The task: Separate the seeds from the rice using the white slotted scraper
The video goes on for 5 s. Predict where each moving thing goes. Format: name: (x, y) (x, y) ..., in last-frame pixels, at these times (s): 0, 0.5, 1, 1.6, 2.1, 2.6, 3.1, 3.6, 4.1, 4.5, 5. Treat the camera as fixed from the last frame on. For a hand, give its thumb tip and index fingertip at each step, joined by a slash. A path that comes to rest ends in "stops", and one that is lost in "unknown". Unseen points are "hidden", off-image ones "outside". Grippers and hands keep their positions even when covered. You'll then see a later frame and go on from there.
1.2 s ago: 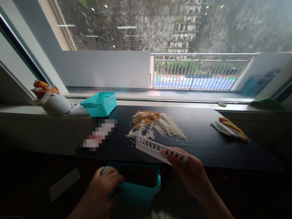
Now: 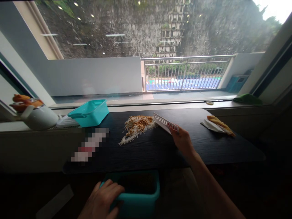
white slotted scraper: (165, 123) (155, 126) (153, 131) (159, 133) (171, 140) (153, 143) (196, 148) (181, 159) (153, 131) (151, 135) (157, 129)
teal plastic basket: (132, 193) (135, 194) (135, 195) (135, 195) (134, 194) (130, 196) (154, 196) (156, 198) (141, 198) (137, 198) (134, 195)
left hand: (114, 203)/(124, 193) (113, 209)/(123, 197) (114, 209)/(121, 208) (114, 205)/(119, 208) (115, 205)/(119, 207) (111, 205)/(114, 207) (134, 204)/(137, 208) (135, 209)/(137, 211) (121, 210)/(125, 209) (117, 208)/(121, 208) (115, 205)/(118, 207)
right hand: (171, 128)/(168, 123) (160, 130)/(156, 127) (159, 134)/(155, 131) (165, 133)/(162, 133) (179, 141)/(175, 138) (161, 144)/(156, 143) (204, 149)/(201, 147) (194, 159)/(187, 157) (159, 130)/(156, 130) (158, 134)/(155, 134) (165, 131)/(162, 130)

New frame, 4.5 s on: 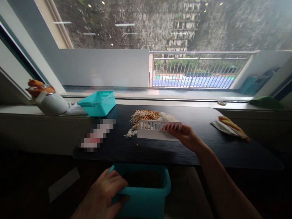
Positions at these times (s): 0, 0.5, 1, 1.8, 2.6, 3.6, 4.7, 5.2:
white slotted scraper: (159, 130) (165, 125) (164, 123) (172, 131) (152, 143) (166, 127) (163, 122) (161, 124)
left hand: (122, 196)/(125, 196) (120, 192)/(122, 195) (121, 190)/(126, 190) (123, 189)/(127, 191) (120, 191)/(123, 193) (123, 190)/(126, 192) stops
right hand: (167, 130)/(162, 129) (174, 127)/(170, 126) (170, 122)/(168, 121) (180, 131)/(176, 129) (163, 142)/(158, 141) (174, 127)/(170, 125) (170, 121)/(167, 121) (167, 123)/(165, 123)

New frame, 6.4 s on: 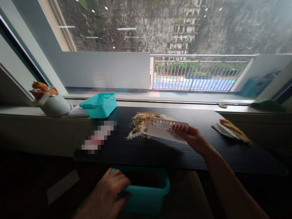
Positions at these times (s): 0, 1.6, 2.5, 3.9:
white slotted scraper: (167, 130) (158, 145) (166, 131) (165, 131)
left hand: (123, 193)/(127, 194) (118, 199)/(122, 197) (120, 199)/(127, 195) (122, 196)/(127, 195)
right hand: (176, 130)/(172, 127) (168, 145)/(163, 143) (173, 127)/(170, 126) (172, 128)/(169, 127)

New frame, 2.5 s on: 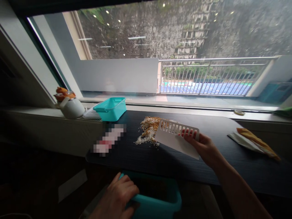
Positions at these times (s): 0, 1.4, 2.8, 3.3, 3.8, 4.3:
white slotted scraper: (177, 137) (175, 138) (179, 144) (178, 135) stops
right hand: (185, 135)/(181, 133) (184, 135)/(180, 134) (189, 144)/(184, 142) (186, 136)/(183, 134) (182, 131)/(178, 129) (185, 132)/(181, 130)

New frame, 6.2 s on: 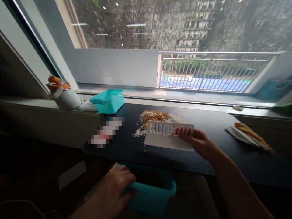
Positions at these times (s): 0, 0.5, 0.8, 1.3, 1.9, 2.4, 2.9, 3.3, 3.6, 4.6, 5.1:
white slotted scraper: (169, 136) (173, 141) (162, 139) (145, 154) (180, 128) (178, 129) (178, 131) (177, 132) (178, 132) (175, 129) (179, 124)
teal plastic basket: (147, 186) (146, 186) (146, 187) (135, 187) (148, 185) stops
left hand: (127, 191)/(134, 192) (127, 189)/(133, 192) (127, 190)/(133, 191) (114, 193)/(119, 193) (127, 189)/(134, 189) (127, 189)/(135, 185) (128, 189)/(136, 188) stops
right hand: (180, 133)/(175, 132) (185, 140)/(179, 139) (173, 136)/(168, 134) (157, 153)/(151, 153) (188, 124)/(186, 123) (186, 125)/(184, 124) (186, 127)/(185, 125) (186, 128)/(184, 125) (187, 128)/(185, 126) (182, 127)/(179, 126) (186, 121)/(184, 121)

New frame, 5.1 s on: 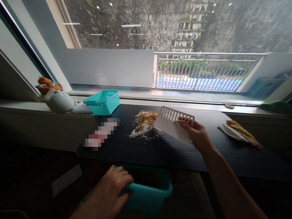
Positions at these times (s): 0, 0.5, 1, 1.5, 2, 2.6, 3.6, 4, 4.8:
white slotted scraper: (174, 124) (171, 122) (168, 126) (175, 132) (173, 133) (172, 138) (175, 134) (168, 126) (169, 130)
right hand: (180, 121)/(178, 120) (176, 120)/(175, 119) (176, 124)/(174, 122) (182, 129)/(180, 126) (181, 129)/(179, 127) (181, 134)/(177, 133) (181, 132)/(179, 130) (175, 123)/(172, 121) (176, 126)/(174, 125)

